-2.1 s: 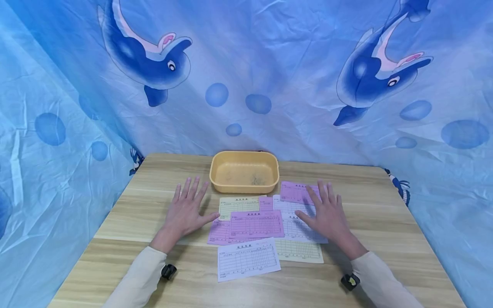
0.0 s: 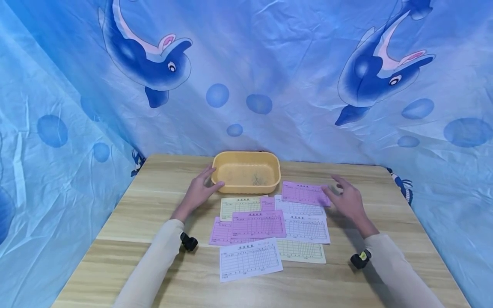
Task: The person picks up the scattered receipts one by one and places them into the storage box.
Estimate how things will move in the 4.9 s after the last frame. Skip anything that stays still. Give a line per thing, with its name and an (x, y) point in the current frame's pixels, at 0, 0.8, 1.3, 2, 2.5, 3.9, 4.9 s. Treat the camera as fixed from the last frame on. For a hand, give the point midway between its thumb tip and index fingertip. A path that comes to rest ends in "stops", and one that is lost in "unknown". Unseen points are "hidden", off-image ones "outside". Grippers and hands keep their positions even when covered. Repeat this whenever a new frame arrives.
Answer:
pink receipt: (306, 194) (305, 195) (306, 194) (308, 192) (312, 187) (289, 158) (245, 161)
right hand: (326, 182) (322, 185) (321, 190) (324, 189) (329, 185) (305, 156) (258, 158)

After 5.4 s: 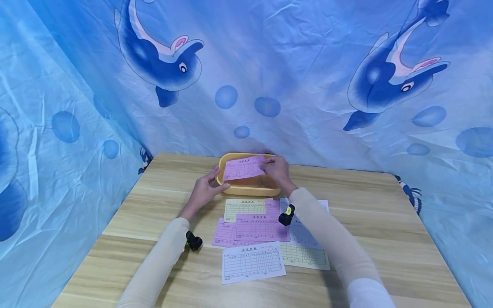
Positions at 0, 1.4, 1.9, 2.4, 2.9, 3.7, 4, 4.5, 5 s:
pink receipt: (244, 169) (244, 181) stops
right hand: (257, 165) (260, 165) (278, 165) (284, 194) (281, 214) (279, 221) (279, 221) (280, 219) (282, 214)

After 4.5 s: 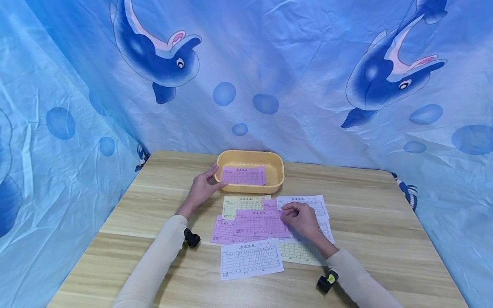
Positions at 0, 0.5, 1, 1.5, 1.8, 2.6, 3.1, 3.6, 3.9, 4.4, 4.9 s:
pink receipt: (263, 223) (267, 224) (270, 214) (271, 195) (269, 182) (256, 165) (246, 167) (243, 170) (242, 173) stops
right hand: (278, 216) (280, 211) (285, 202) (288, 185) (286, 173) (271, 157) (259, 160) (255, 162) (253, 164) (257, 161) (271, 160)

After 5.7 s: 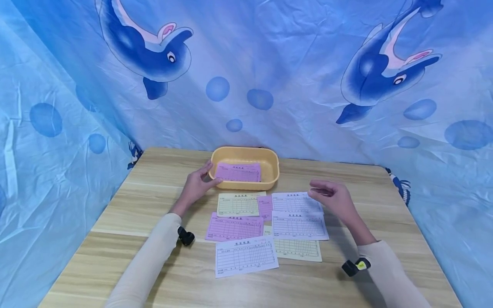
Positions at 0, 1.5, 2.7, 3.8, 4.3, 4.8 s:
white receipt: (300, 226) (299, 226) (300, 225) (298, 204) (287, 185) (274, 170)
right hand: (307, 188) (317, 216) (318, 221) (318, 199) (309, 182) (294, 166)

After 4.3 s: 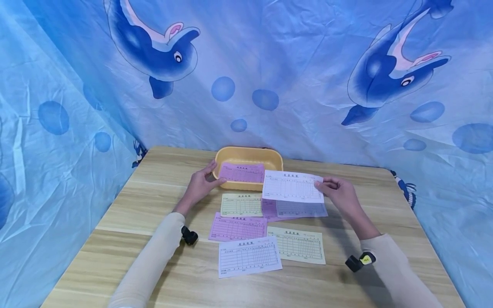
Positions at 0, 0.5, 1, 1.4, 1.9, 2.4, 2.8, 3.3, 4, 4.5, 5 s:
white receipt: (293, 187) (279, 171) (264, 162) (252, 158) (245, 160) (241, 168) (242, 174) stops
right hand: (313, 183) (299, 167) (283, 157) (270, 154) (260, 156) (255, 161) (253, 161) (264, 155) (300, 169) (320, 185) (319, 194)

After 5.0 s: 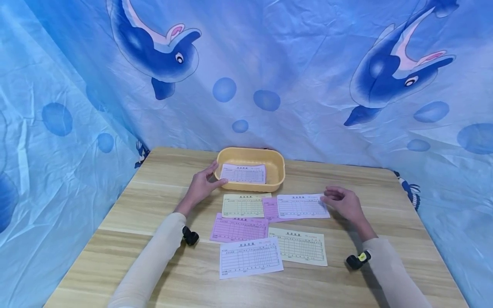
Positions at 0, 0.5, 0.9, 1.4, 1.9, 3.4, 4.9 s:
white receipt: (303, 206) (302, 206) (303, 206) (303, 204) (304, 203) (305, 186) (251, 160)
right hand: (321, 195) (319, 198) (318, 200) (319, 199) (320, 198) (324, 181) (267, 156)

